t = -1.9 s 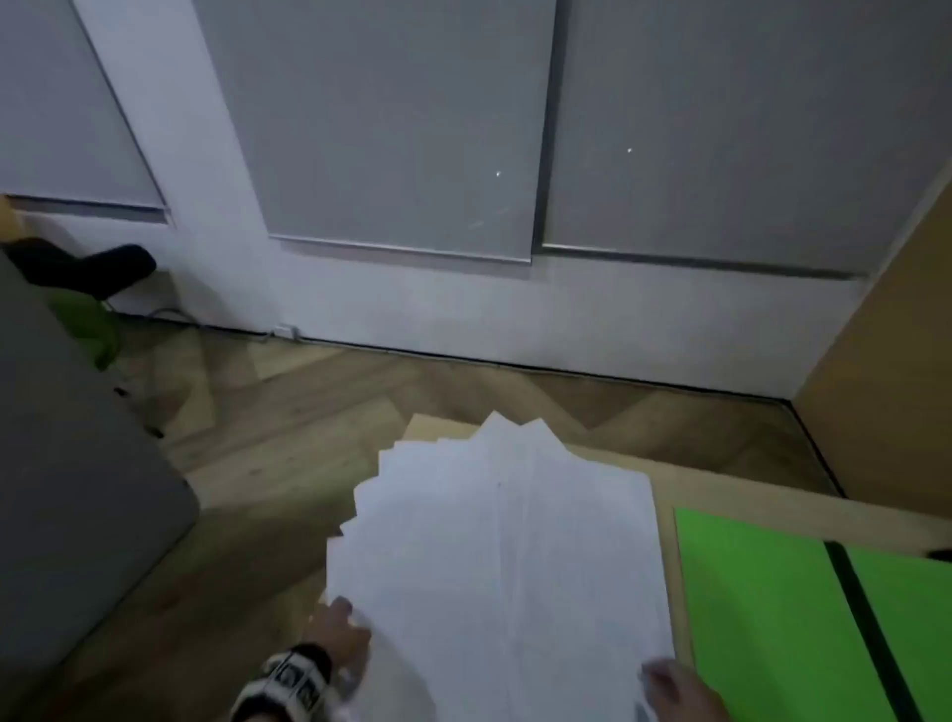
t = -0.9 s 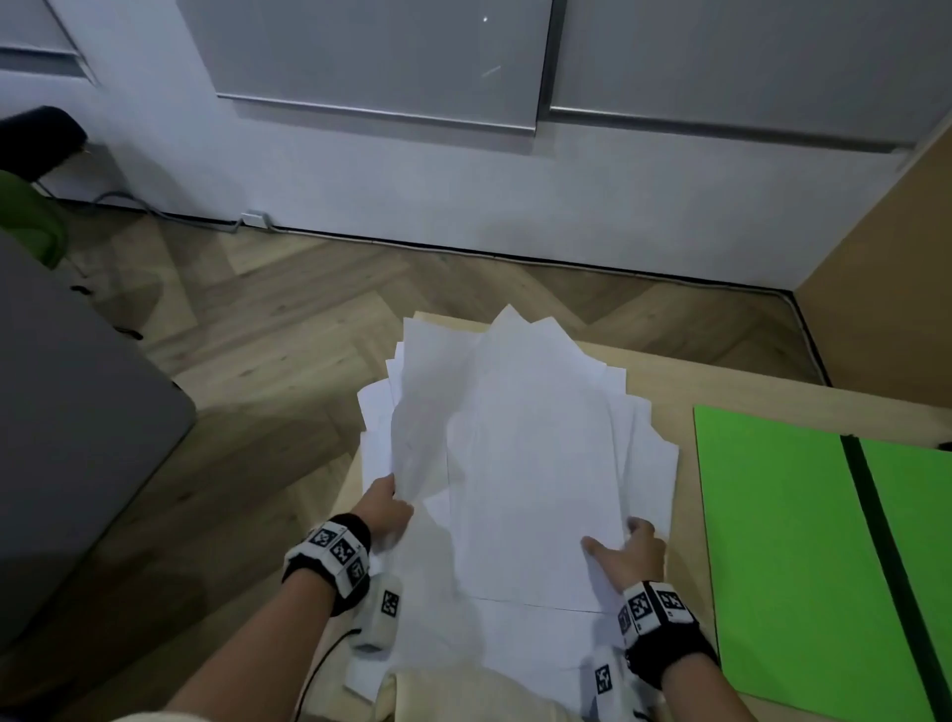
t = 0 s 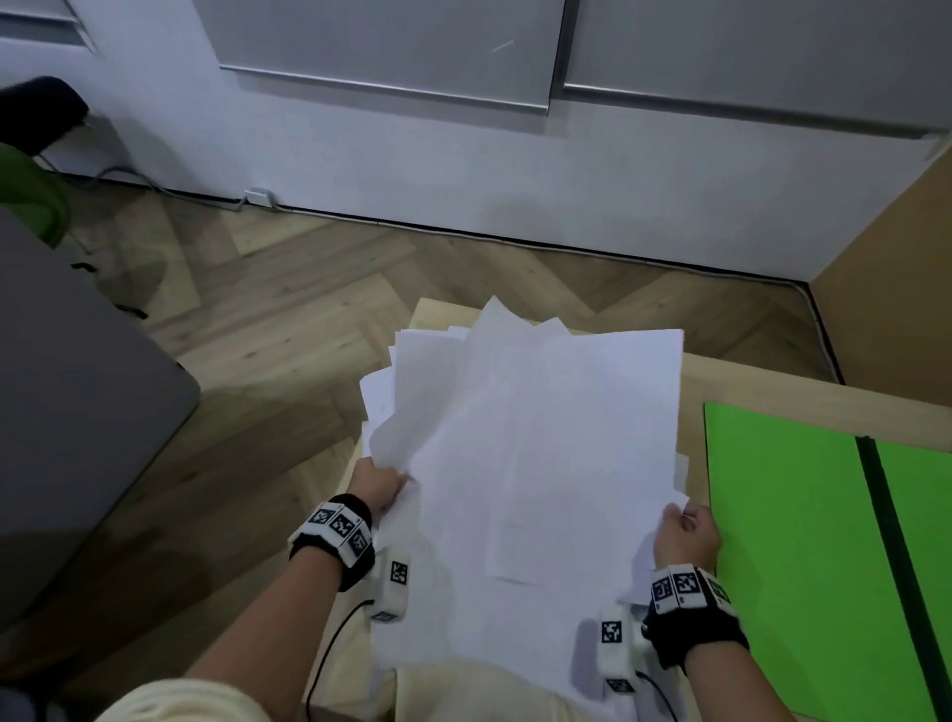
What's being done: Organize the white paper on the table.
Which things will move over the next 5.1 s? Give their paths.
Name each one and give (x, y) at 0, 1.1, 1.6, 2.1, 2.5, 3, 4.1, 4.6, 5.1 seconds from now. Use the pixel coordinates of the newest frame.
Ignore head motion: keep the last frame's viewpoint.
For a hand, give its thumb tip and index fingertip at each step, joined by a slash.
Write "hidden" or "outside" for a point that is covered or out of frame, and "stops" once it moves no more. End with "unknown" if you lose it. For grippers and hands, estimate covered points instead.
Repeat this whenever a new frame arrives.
left hand: (396, 482)/(399, 480) (440, 473)/(411, 477) (435, 460)/(413, 466) (427, 486)/(408, 484) (456, 492)/(420, 485) (412, 455)/(427, 472) (414, 478)/(415, 483) (438, 463)/(430, 462) (424, 474)/(424, 468)
right hand: (670, 511)/(666, 510) (609, 521)/(634, 521) (589, 549)/(584, 541) (648, 534)/(669, 522) (609, 488)/(607, 507) (633, 512)/(629, 492) (690, 485)/(686, 468) (579, 541)/(585, 532) (615, 492)/(641, 478)

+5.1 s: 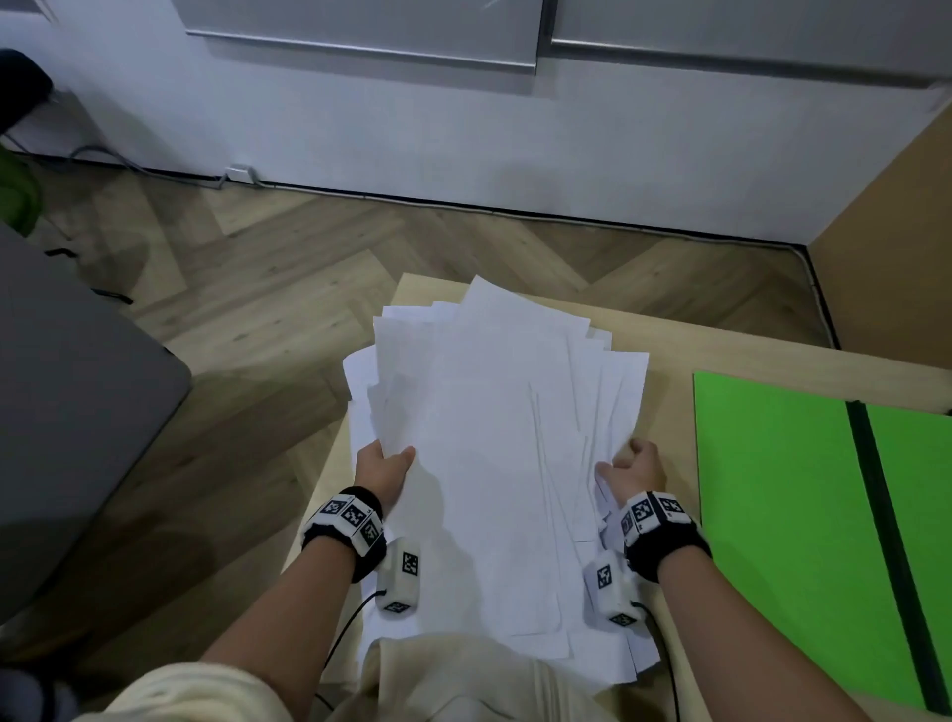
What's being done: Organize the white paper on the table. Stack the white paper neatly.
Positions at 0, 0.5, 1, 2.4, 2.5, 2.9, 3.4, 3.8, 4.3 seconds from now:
stack of white paper: (498, 476) (509, 476) (517, 473) (520, 459) (520, 445) (509, 478) (506, 440) (511, 474) (574, 224)
left hand: (410, 452)/(409, 447) (445, 442)/(446, 439) (393, 460)/(364, 453) (453, 456)/(440, 436) (445, 460)/(444, 435) (431, 459)/(431, 438) (424, 470)/(423, 445) (430, 457)/(428, 443) (462, 317)/(461, 298)
right hand: (602, 465)/(629, 449) (583, 457)/(594, 455) (627, 478)/(635, 477) (568, 452)/(599, 453) (580, 458)/(583, 458) (553, 477)/(586, 468) (551, 472)/(571, 461) (552, 490)/(585, 482) (633, 337)/(653, 335)

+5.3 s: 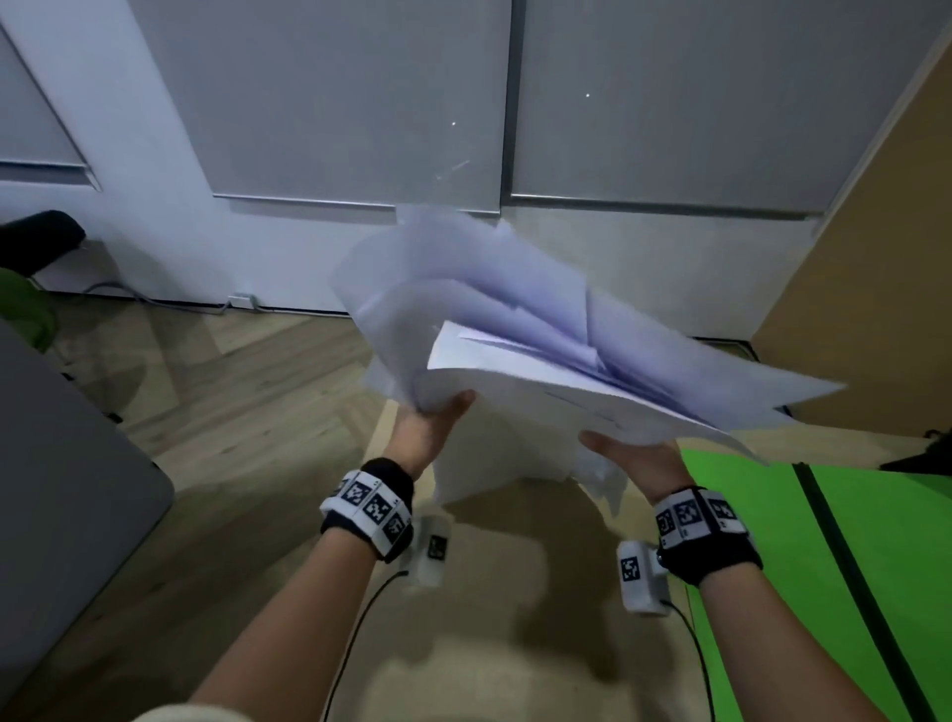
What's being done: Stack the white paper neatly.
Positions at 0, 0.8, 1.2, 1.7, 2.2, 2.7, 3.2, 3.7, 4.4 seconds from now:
stack of white paper: (535, 372) (551, 387) (546, 368) (536, 404) (552, 334) (536, 403) (539, 415) (546, 414) (528, 418)
left hand: (469, 390)/(451, 380) (479, 399)/(478, 383) (493, 412)/(479, 380) (469, 410)/(467, 377) (493, 408)/(482, 379) (487, 406)/(482, 387) (486, 414)/(479, 391) (488, 366)/(489, 364) (423, 310)/(399, 333)
right hand: (578, 426)/(591, 431) (593, 423)/(606, 410) (584, 410)/(603, 408) (586, 423)/(592, 400) (615, 367)/(618, 359) (581, 423)/(588, 410) (597, 436)/(594, 412) (591, 417)/(599, 410) (592, 389)/(588, 392)

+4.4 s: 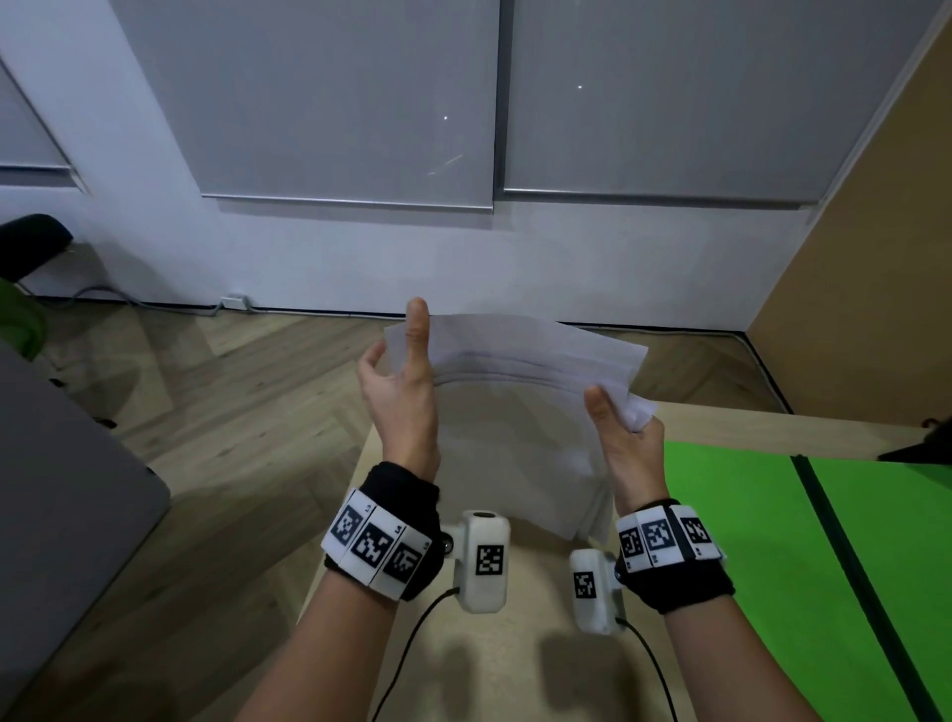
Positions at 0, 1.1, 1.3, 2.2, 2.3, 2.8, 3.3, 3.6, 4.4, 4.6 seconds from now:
stack of white paper: (521, 420) (527, 443) (518, 435) (515, 456) (515, 455) (513, 452) (516, 465) (523, 447) (497, 458) (507, 409)
left hand: (410, 312)/(387, 335) (451, 345)/(439, 365) (442, 342)/(441, 362) (468, 403)/(450, 378) (450, 380)/(446, 368) (427, 363)/(435, 384) (462, 393)/(456, 380) (500, 392)/(484, 355) (380, 415)/(388, 423) (392, 409)/(402, 408)
right hand: (586, 388)/(582, 392) (624, 363)/(609, 378) (559, 415)/(577, 398) (560, 451)/(569, 413) (559, 450)/(571, 411) (563, 438)/(569, 414) (585, 428)/(583, 438) (567, 387)/(579, 413) (597, 470)/(592, 461) (615, 427)/(616, 413)

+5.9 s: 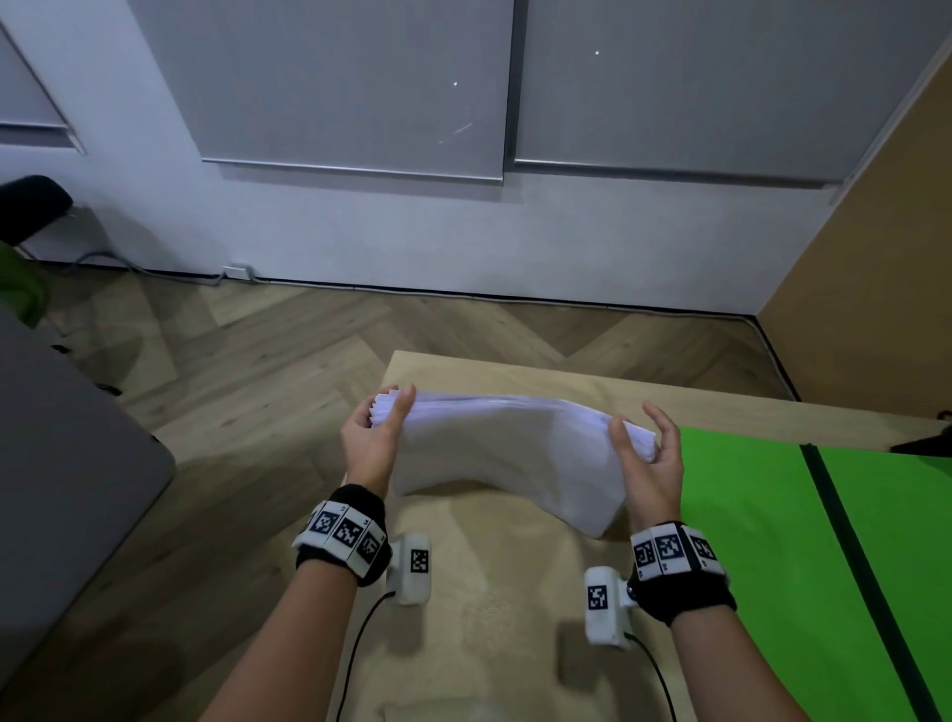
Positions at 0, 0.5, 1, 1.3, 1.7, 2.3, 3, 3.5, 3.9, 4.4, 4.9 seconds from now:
stack of white paper: (513, 450) (514, 448) (513, 449) (515, 449) (509, 448) (504, 466) (511, 465) (546, 467) (528, 445) (530, 398) (545, 428)
left hand: (411, 390)/(403, 392) (430, 393)/(401, 388) (416, 386)/(404, 392) (436, 387)/(409, 384) (410, 387)/(402, 385) (392, 444)/(398, 422) (543, 428)/(533, 404) (515, 412)/(521, 419) (470, 379)/(469, 391) (470, 372)/(461, 356) (489, 402)/(494, 375)
right hand: (612, 421)/(641, 405) (623, 437)/(613, 440) (629, 429)/(613, 436) (601, 447)/(617, 430) (592, 465)/(600, 455) (586, 465)/(600, 433) (568, 387)/(559, 405) (605, 402)/(597, 414) (658, 384)/(644, 377) (637, 362)/(618, 353) (609, 404)/(605, 413)

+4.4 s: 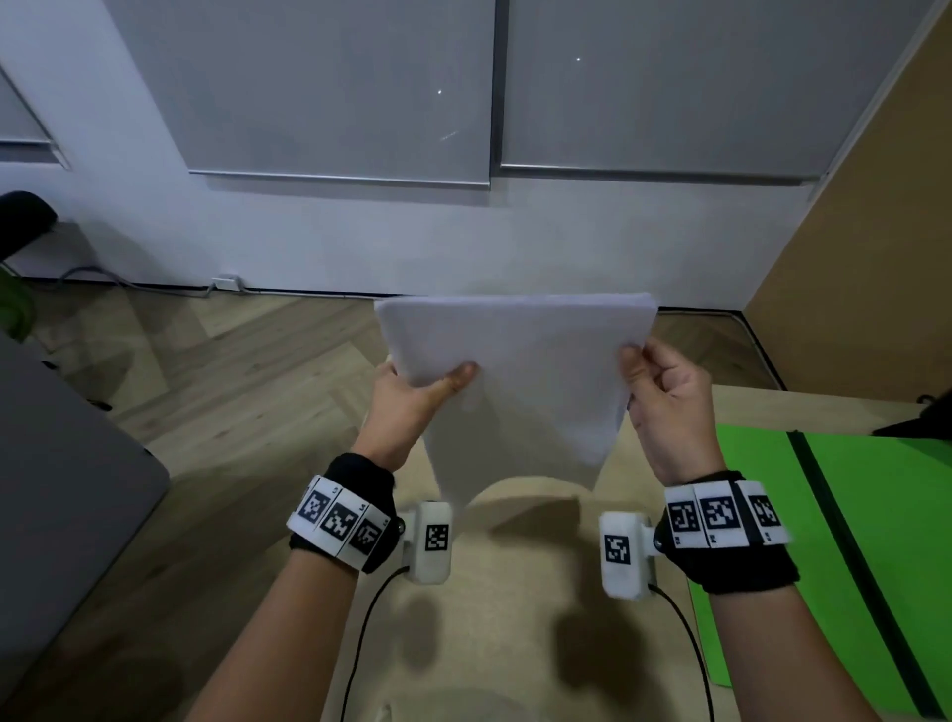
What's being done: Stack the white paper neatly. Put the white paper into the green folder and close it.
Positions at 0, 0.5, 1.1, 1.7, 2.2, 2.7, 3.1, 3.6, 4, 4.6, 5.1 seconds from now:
stack of white paper: (524, 390) (539, 418) (541, 440) (533, 436) (528, 433) (573, 493) (728, 559) (845, 579) (853, 563) (723, 536) (722, 533)
green folder with black spine: (851, 557) (851, 557) (851, 557) (851, 557) (851, 557) (851, 557) (851, 557) (867, 563) (793, 549) (700, 524) (714, 526)
left hand: (464, 367)/(455, 352) (483, 396)/(487, 369) (494, 388)/(509, 383) (484, 433)/(494, 411) (481, 453)/(489, 440) (529, 483)/(528, 478) (637, 553)/(642, 544) (728, 542)/(686, 541) (650, 506)/(638, 492) (556, 488)/(547, 470) (606, 483)/(603, 464)
right hand: (625, 350)/(606, 343) (599, 393)/(596, 402) (624, 367)/(591, 365) (574, 413)/(584, 401) (558, 451)/(572, 445) (607, 499)/(615, 499) (783, 560)/(790, 557) (913, 605)/(941, 611) (922, 586)/(930, 584) (783, 544)/(785, 541) (775, 537)/(794, 524)

